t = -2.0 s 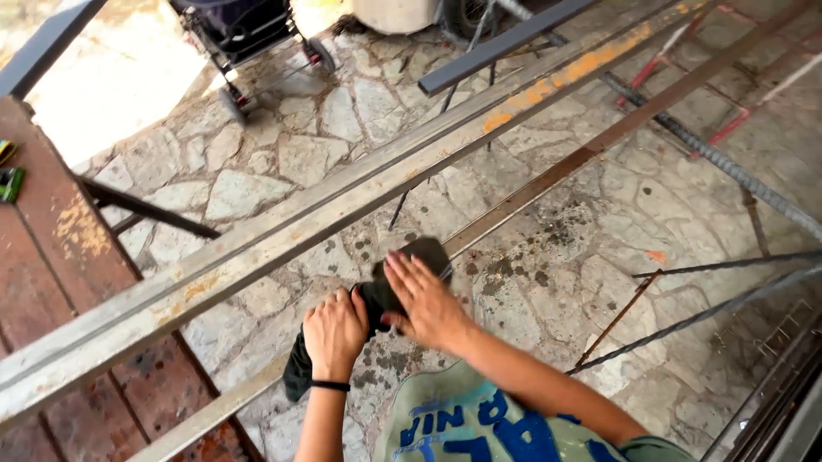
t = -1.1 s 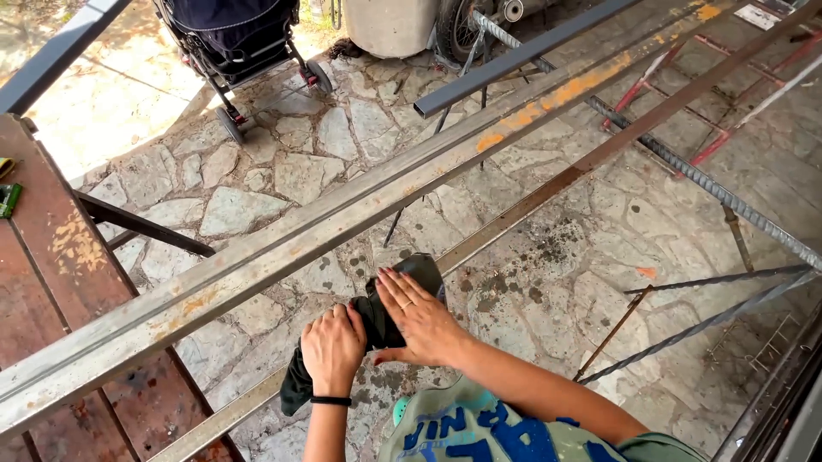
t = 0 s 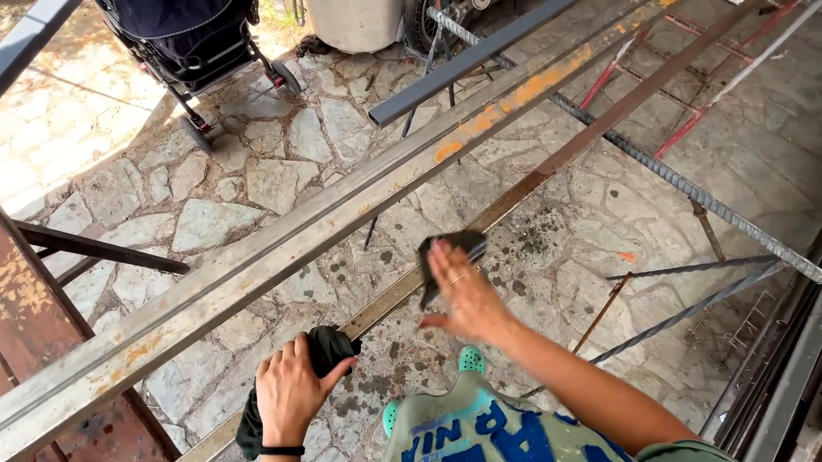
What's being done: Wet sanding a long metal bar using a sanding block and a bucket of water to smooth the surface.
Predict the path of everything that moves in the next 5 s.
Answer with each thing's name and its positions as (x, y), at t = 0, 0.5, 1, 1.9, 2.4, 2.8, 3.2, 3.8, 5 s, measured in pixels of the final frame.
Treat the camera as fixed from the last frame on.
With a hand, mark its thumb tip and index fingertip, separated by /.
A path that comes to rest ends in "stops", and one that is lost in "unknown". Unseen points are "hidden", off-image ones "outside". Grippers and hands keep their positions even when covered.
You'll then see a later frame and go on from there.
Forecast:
black sandpaper sheet: (450, 259) (489, 216) (526, 192) (508, 196) (488, 230) (437, 264) (443, 245) (387, 310) (369, 314)
left hand: (347, 359)/(301, 344) (337, 361)/(301, 349) (340, 370)/(305, 359) (330, 377)/(300, 360) (328, 372)/(292, 361) (331, 370)/(296, 358) (337, 365)/(299, 347) (345, 360)/(308, 350) (341, 364)/(311, 350)
right hand: (415, 318)/(430, 248) (442, 274)/(464, 210) (474, 247)/(494, 188) (475, 262)/(488, 193) (474, 299)/(468, 221) (423, 336)/(411, 256) (398, 297)/(417, 229) (362, 395)/(366, 303) (329, 398)/(340, 305)

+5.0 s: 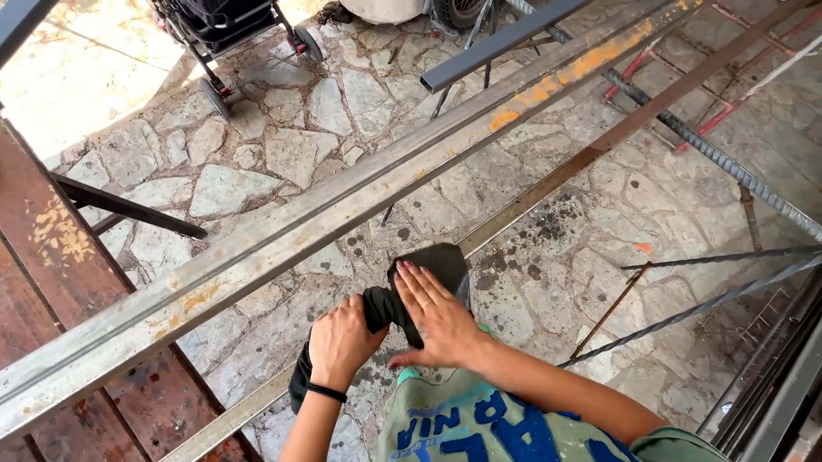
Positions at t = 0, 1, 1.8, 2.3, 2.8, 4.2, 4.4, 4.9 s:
black sandpaper sheet: (432, 280) (508, 231) (540, 219) (586, 175) (562, 180) (570, 178) (592, 172) (546, 199)
left hand: (388, 331)/(359, 315) (381, 332)/(345, 303) (379, 335)/(346, 318) (380, 335)/(345, 321) (377, 336)/(338, 322) (379, 334)/(338, 327) (376, 338)/(339, 321) (376, 344)/(341, 323)
right hand: (391, 359)/(401, 270) (476, 299)/(492, 221) (504, 282)/(510, 201) (543, 244)/(554, 173) (530, 248)/(538, 172) (546, 225)/(528, 181) (558, 237)/(547, 184) (510, 269)/(510, 198)

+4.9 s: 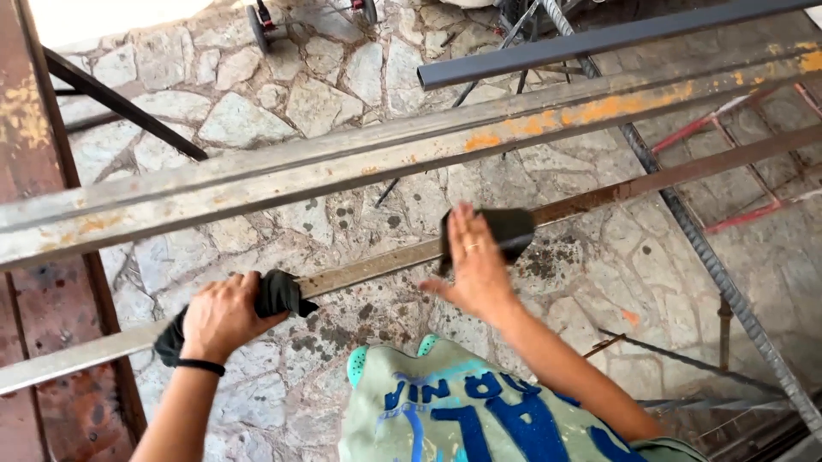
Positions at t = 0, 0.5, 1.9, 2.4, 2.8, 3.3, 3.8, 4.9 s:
black sandpaper sheet: (487, 236) (475, 252) (499, 233) (514, 225) (494, 239) (518, 222) (482, 240) (502, 237)
dark green rag: (244, 308) (246, 314) hidden hidden hidden (260, 309) (266, 302) (268, 302)
right hand: (420, 296)/(453, 222) (414, 298)/(452, 231) (427, 274)/(466, 221) (445, 260)/(485, 208) (425, 298)/(452, 236) (454, 263)/(487, 205) (436, 309)/(448, 240) (461, 266)/(506, 212)

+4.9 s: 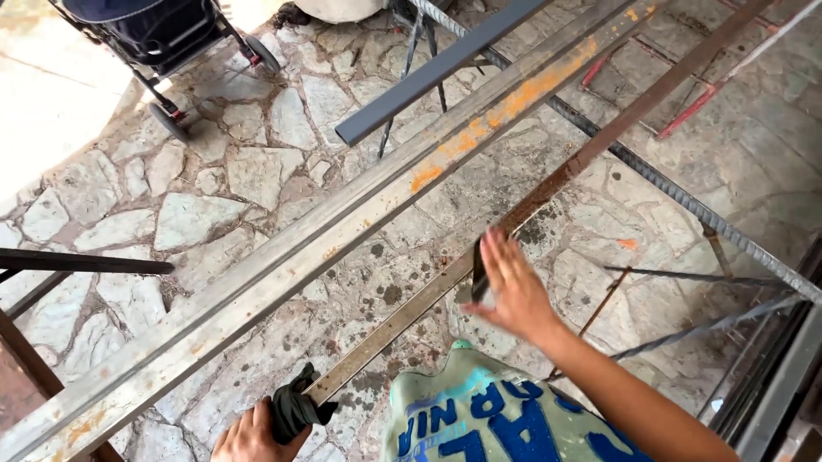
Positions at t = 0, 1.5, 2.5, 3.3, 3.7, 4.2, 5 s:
black sandpaper sheet: (485, 264) (474, 263) (491, 249) (503, 236) (483, 258) (491, 283) (512, 260)
dark green rag: (290, 411) (290, 407) (290, 410) (283, 418) (270, 428) stops
right hand: (460, 308)/(479, 238) (412, 322)/(428, 240) (466, 302)/(486, 224) (450, 299)/(469, 220) (431, 329)/(435, 243) (460, 360)/(442, 278) (478, 324)/(472, 244)

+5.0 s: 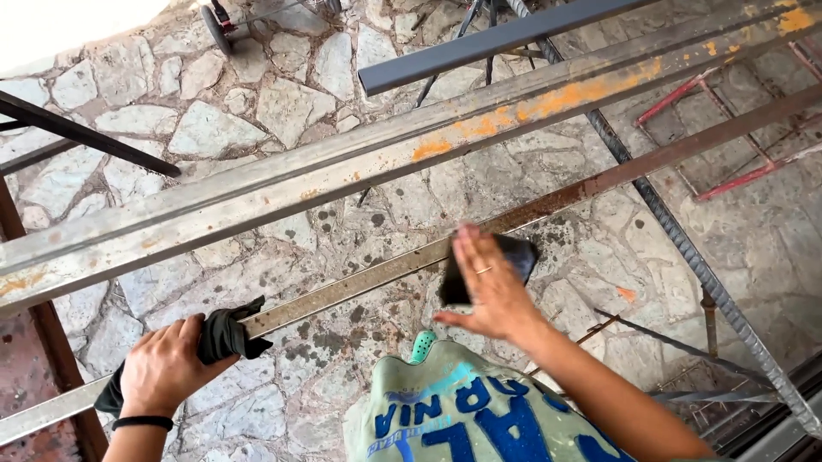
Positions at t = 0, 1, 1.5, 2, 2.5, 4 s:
black sandpaper sheet: (488, 267) (481, 262) (499, 237) (468, 257) (460, 264) (459, 243)
right hand: (431, 318)/(455, 238) (433, 312)/(468, 228) (453, 277)/(498, 205) (418, 307)/(452, 219) (415, 308)/(455, 228) (394, 275)/(438, 199)

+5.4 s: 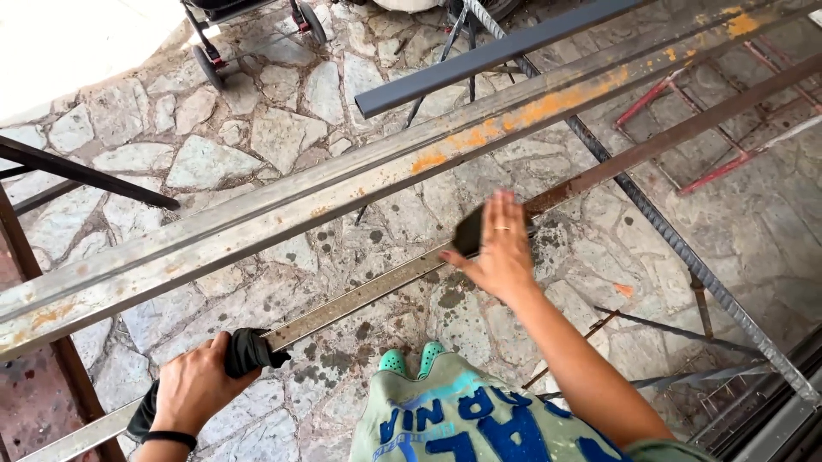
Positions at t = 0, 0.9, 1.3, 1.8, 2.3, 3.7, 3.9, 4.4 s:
black sandpaper sheet: (489, 228) (439, 256) (521, 216) (635, 240) (718, 234) (466, 248) (421, 267) (442, 269)
dark green rag: (221, 370) (227, 362) (227, 360) (362, 295) (509, 222) (308, 318) (302, 320) (311, 317)
left hand: (259, 367)/(223, 355) (254, 370)/(229, 350) (256, 369)/(228, 353) (408, 286)/(388, 261) (556, 229)/(515, 180) (319, 311)/(283, 304) (316, 306)/(282, 314) (322, 311)/(288, 318)
right hand: (442, 255)/(490, 198) (378, 278)/(422, 215) (495, 223)/(520, 181) (654, 224)/(635, 222) (784, 218)/(727, 208) (429, 288)/(464, 222) (362, 315)/(386, 236) (399, 316)/(431, 244)

